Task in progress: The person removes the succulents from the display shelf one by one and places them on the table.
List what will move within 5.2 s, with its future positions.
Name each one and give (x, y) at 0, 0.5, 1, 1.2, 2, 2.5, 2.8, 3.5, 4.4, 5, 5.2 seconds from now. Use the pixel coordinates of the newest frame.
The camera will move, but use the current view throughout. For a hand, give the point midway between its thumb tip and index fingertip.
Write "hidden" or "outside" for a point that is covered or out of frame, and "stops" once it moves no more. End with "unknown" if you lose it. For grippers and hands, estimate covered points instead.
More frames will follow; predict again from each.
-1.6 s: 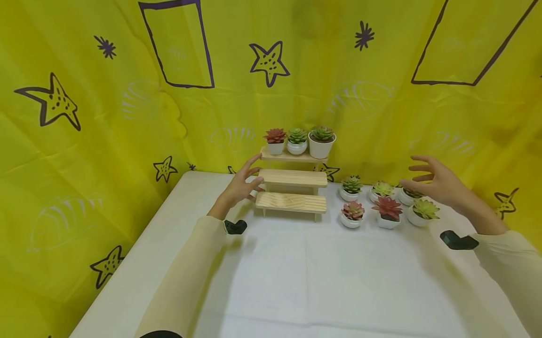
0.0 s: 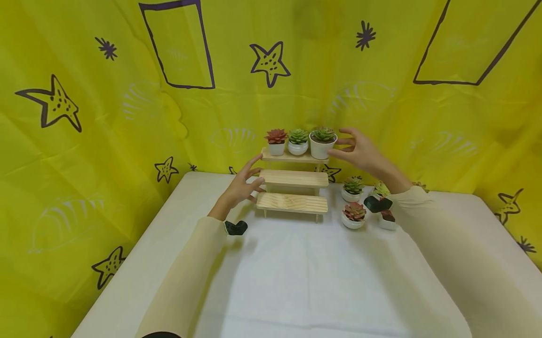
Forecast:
green succulent in large white pot: (322, 145) (322, 145) (321, 146) (321, 146) (324, 146) (333, 155) (341, 162) (352, 179) (363, 205) (362, 223) (360, 230)
right hand: (338, 139) (330, 137) (329, 137) (329, 137) (331, 139) (340, 149) (348, 157) (360, 175) (373, 202) (372, 221) (370, 226)

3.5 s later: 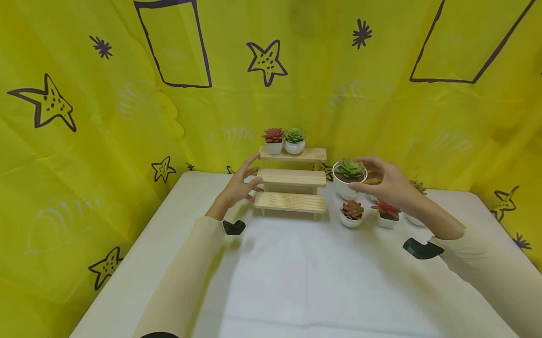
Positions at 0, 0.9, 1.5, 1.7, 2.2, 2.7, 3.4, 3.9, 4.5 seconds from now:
green succulent in large white pot: (349, 177) (360, 203) (359, 222) (357, 228) (356, 236) (358, 239) stops
right hand: (357, 173) (370, 200) (369, 219) (367, 224) (363, 233) (365, 236) (367, 238) (367, 238) (373, 229)

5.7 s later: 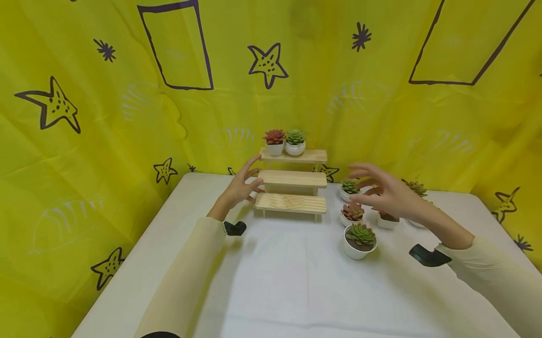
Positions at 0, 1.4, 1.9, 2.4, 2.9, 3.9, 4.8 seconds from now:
green succulent in small round white pot: (296, 143) (296, 143) (295, 142) (295, 142) (296, 142) (296, 143) (306, 150)
right hand: (354, 183) (312, 142) (304, 142) (301, 143) (301, 143) (303, 143) (312, 151)

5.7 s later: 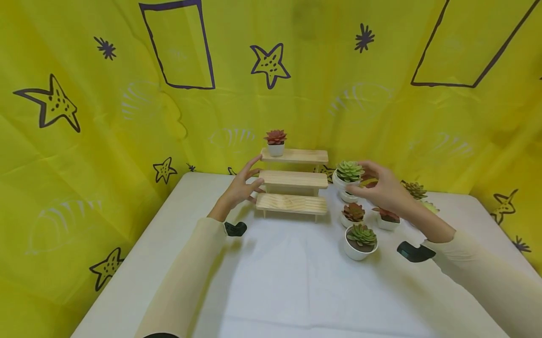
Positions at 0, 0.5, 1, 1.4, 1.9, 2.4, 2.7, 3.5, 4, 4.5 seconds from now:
green succulent in small round white pot: (348, 177) (381, 195) (402, 211) (404, 224) (400, 236) (398, 243) stops
right hand: (355, 176) (388, 194) (411, 212) (412, 225) (408, 236) (406, 243) stops

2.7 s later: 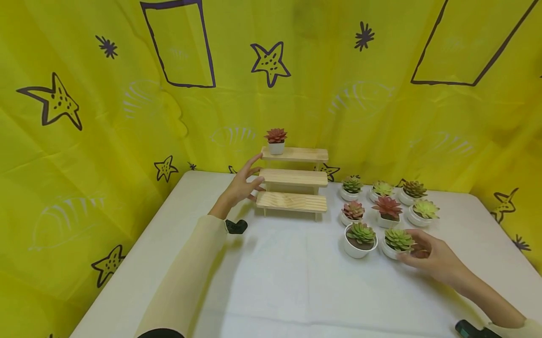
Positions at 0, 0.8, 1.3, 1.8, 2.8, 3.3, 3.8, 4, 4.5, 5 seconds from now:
right hand: (405, 245) (405, 247) (405, 247) (406, 244) (416, 227) (403, 209) (369, 178) (355, 170) (327, 156) (306, 143)

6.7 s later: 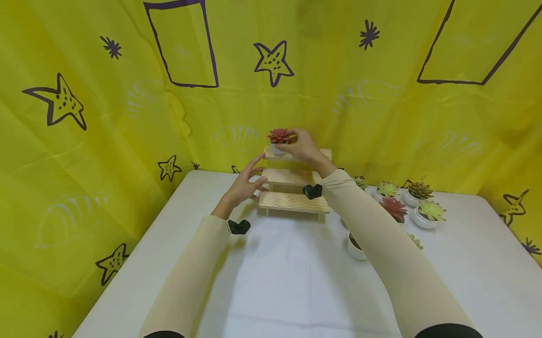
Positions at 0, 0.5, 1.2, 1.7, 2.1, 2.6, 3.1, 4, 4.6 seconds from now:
red succulent in white pot: (279, 142) (279, 142) (286, 142) (305, 147) (331, 156) (378, 175) (433, 198) (447, 233) (445, 240)
right hand: (284, 141) (285, 141) (291, 141) (310, 148) (337, 157) (389, 175) (441, 200) (451, 233) (454, 242)

